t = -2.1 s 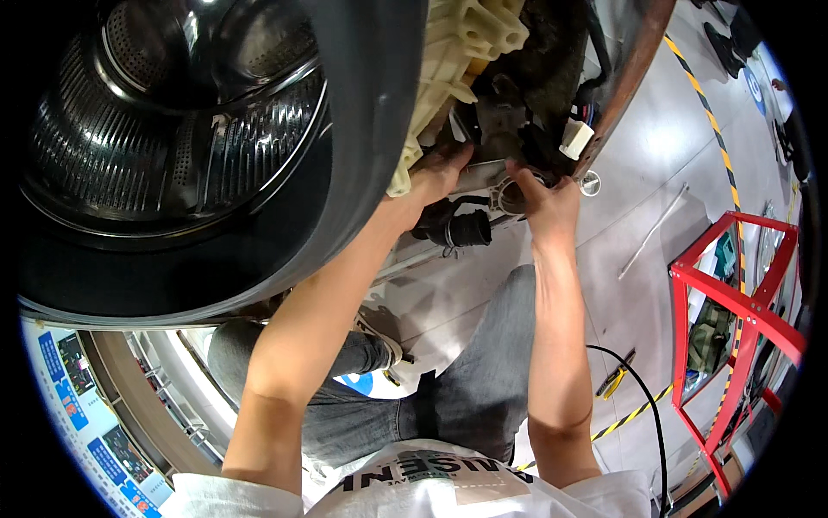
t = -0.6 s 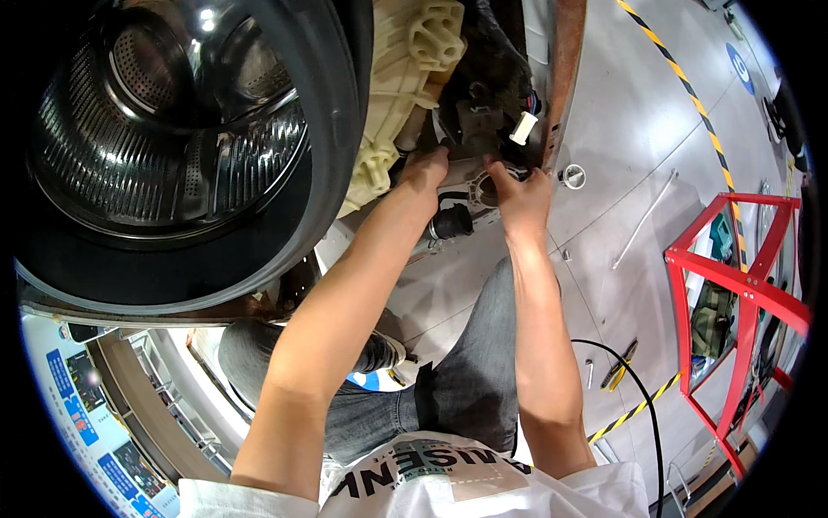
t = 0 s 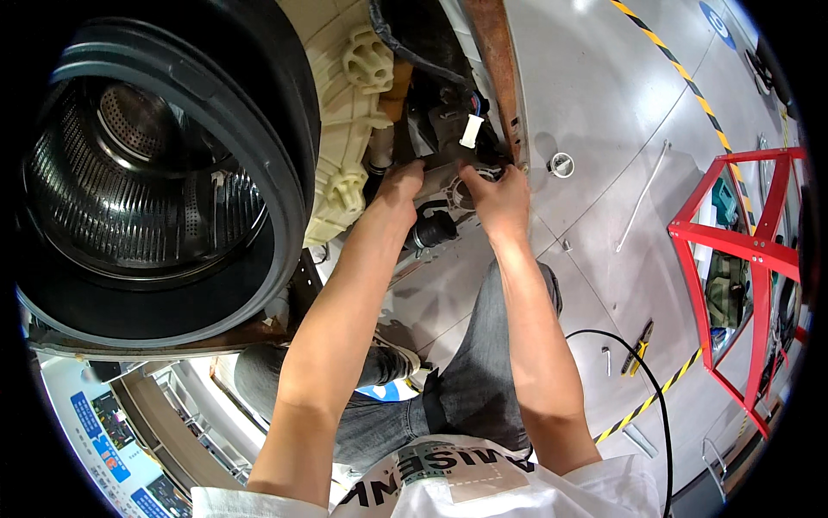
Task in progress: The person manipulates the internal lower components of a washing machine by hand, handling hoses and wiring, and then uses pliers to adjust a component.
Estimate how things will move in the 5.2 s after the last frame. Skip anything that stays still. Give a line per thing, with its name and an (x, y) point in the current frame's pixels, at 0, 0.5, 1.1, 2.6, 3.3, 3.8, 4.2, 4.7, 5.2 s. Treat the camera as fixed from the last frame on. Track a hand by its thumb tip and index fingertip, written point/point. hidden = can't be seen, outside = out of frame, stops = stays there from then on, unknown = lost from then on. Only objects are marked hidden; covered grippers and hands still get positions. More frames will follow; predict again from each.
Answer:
left hand: (421, 160)/(430, 162) (411, 156)/(421, 160) (415, 173)/(426, 177) (407, 169)/(405, 151) (396, 193)/(395, 171) (407, 181)/(424, 160) (392, 174)/(393, 170) (422, 153)/(420, 143) (430, 150)/(436, 138)
right hand: (465, 168)/(478, 169) (466, 166)/(484, 172) (466, 163)/(479, 164) (468, 164)/(478, 162) (458, 172)/(476, 181) (464, 171)/(485, 185) (460, 167)/(481, 177) (459, 165)/(476, 169) (466, 160)/(483, 164)

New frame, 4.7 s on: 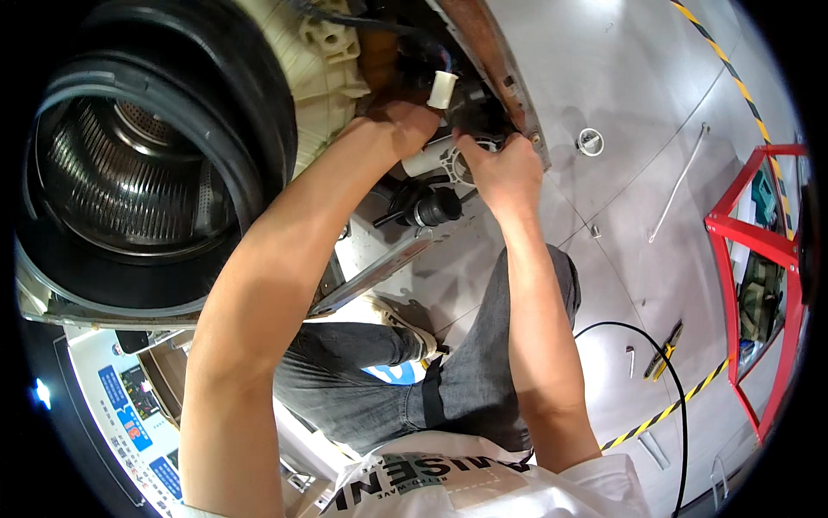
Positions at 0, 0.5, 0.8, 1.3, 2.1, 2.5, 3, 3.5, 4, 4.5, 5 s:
grey drain pump housing: (454, 142) (461, 140) (466, 143) (472, 139) (478, 150) (493, 164) (484, 163) (489, 161) (483, 156) (472, 144) (477, 144)
left hand: (427, 125)/(426, 114) (436, 121)/(445, 109) (448, 120)/(451, 114) (428, 151)/(425, 139) (453, 176)/(429, 147) (456, 172)/(439, 151) (449, 170)/(432, 149) (453, 170)/(436, 150) (448, 168)/(433, 155) (454, 159)/(433, 145) (471, 160)/(438, 135)
right hand: (463, 136)/(486, 142) (472, 131)/(495, 136) (476, 133)/(489, 125) (483, 138)/(504, 140) (459, 151)/(480, 127) (452, 132)/(453, 107) (451, 134)/(446, 122) (450, 125)/(443, 117) (511, 166)/(524, 147) (516, 165)/(523, 168) (520, 165)/(527, 165)

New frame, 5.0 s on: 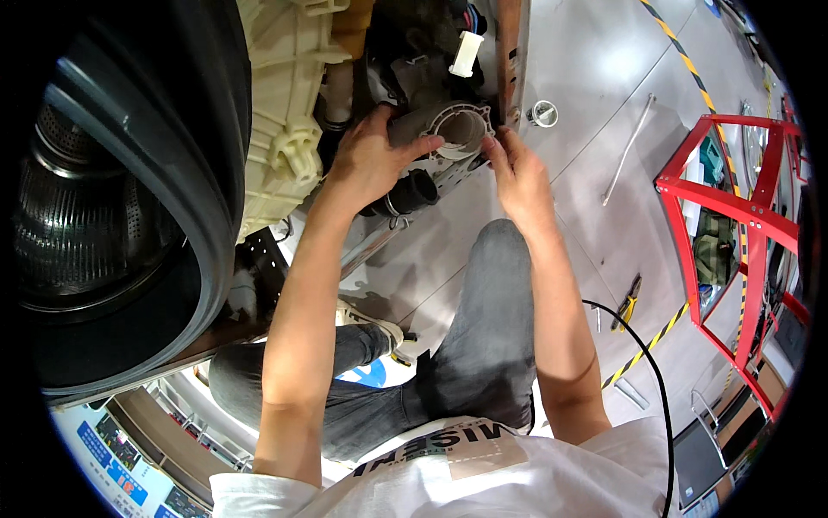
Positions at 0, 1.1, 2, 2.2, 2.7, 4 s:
grey drain pump housing: (440, 122) (446, 119) (421, 119) (420, 118) (423, 119) (443, 109)
thin black drain tube: (409, 163) (409, 163) (409, 163) (417, 159) (421, 160) (418, 144)
left hand: (438, 139)/(393, 115) (440, 137)/(414, 113) (376, 180)/(368, 178) (400, 164)/(393, 165) (406, 156)/(386, 153) (411, 114)/(397, 110)
right hand: (488, 142)/(492, 140) (500, 137)/(528, 106) (445, 144)/(438, 113) (444, 143)/(438, 112) (445, 149)/(447, 114) (461, 184)/(467, 166)

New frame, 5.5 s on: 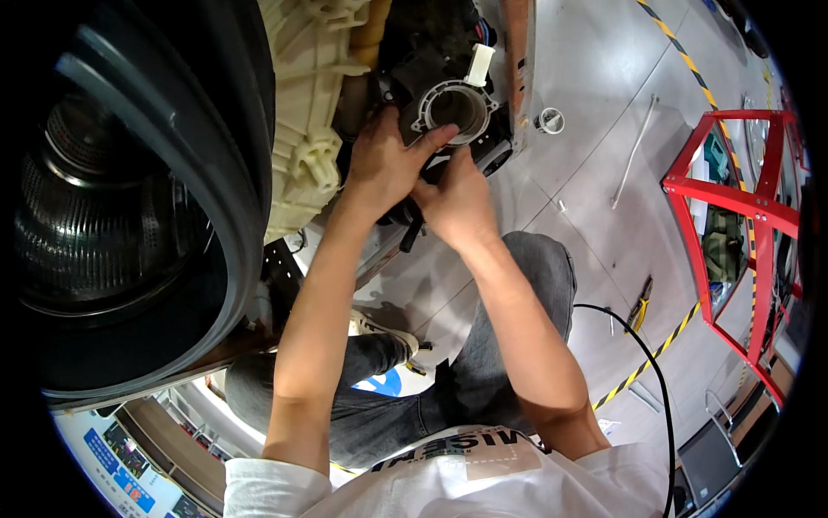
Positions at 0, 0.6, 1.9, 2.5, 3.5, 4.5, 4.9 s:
thin black drain tube: (413, 232) (481, 210) (445, 173) (443, 166) hidden hidden hidden
left hand: (454, 133)/(408, 117) (455, 127)/(412, 116) (462, 122)/(410, 115) (452, 116)/(401, 105) (467, 129)/(413, 104) (449, 128)/(407, 103) (446, 126)/(406, 103)
right hand: (412, 181)/(447, 161) (447, 193)/(447, 170) (449, 182)/(433, 164) (450, 173)/(432, 168) (465, 156)/(456, 159) (464, 159)/(454, 161) (458, 160)/(452, 158)

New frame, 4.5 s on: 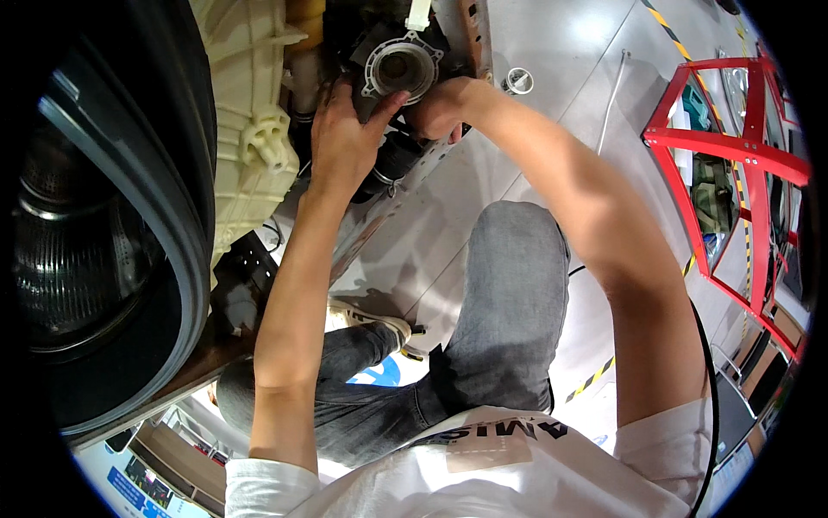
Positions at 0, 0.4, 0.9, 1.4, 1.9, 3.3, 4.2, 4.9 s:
grey drain pump housing: (393, 71) (391, 71) (391, 72) (385, 75) (396, 75) (428, 89) stops
left hand: (405, 96)/(360, 78) (402, 95)/(359, 79) (404, 96)/(359, 78) (398, 104)/(357, 93) (411, 103)/(368, 86) (443, 98)/(443, 72) (451, 106)/(453, 92) (462, 116)/(461, 103)
right hand: (429, 130)/(419, 133) (423, 132)/(418, 131) (427, 131)/(418, 133) (424, 133)/(416, 131) (421, 142)/(419, 133) (442, 178)/(458, 182) (450, 190)/(470, 202) (456, 182)/(476, 196)

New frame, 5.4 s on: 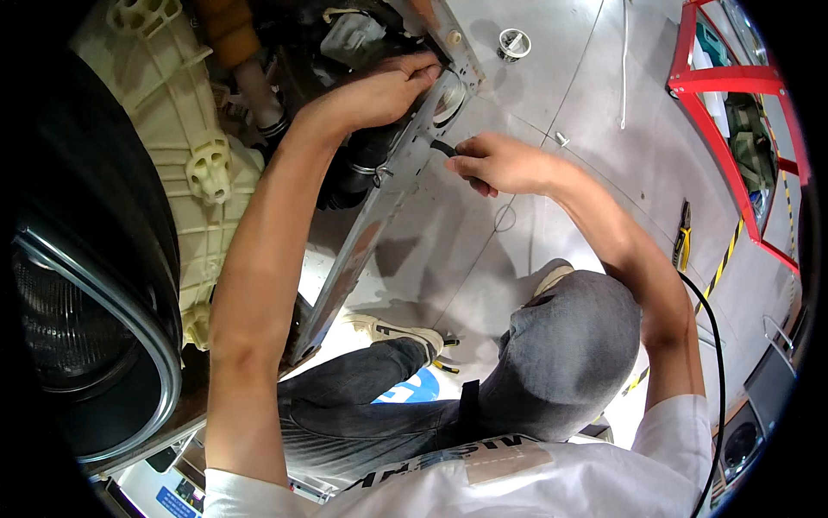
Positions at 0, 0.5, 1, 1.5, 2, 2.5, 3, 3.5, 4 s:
thick black rubber hose with clamp: (365, 158) (365, 158) (365, 158) (365, 158) (365, 158) (365, 158) (365, 158) (369, 162) (370, 188)
left hand: (437, 71)/(442, 70) (440, 73)/(435, 69) (439, 76)/(438, 64) (433, 80)/(425, 74) (425, 92)/(426, 79) (416, 93)/(421, 81) (373, 90)/(368, 76) (377, 185)/(364, 134) (382, 211)/(359, 163)
right hand: (447, 165)/(477, 181) (449, 167)/(476, 186) (453, 159)/(474, 186) (453, 168)/(466, 193) (456, 164)/(461, 182) (451, 132)/(456, 94) (452, 134)/(444, 87) (461, 135)/(449, 81) (407, 119)/(391, 99)

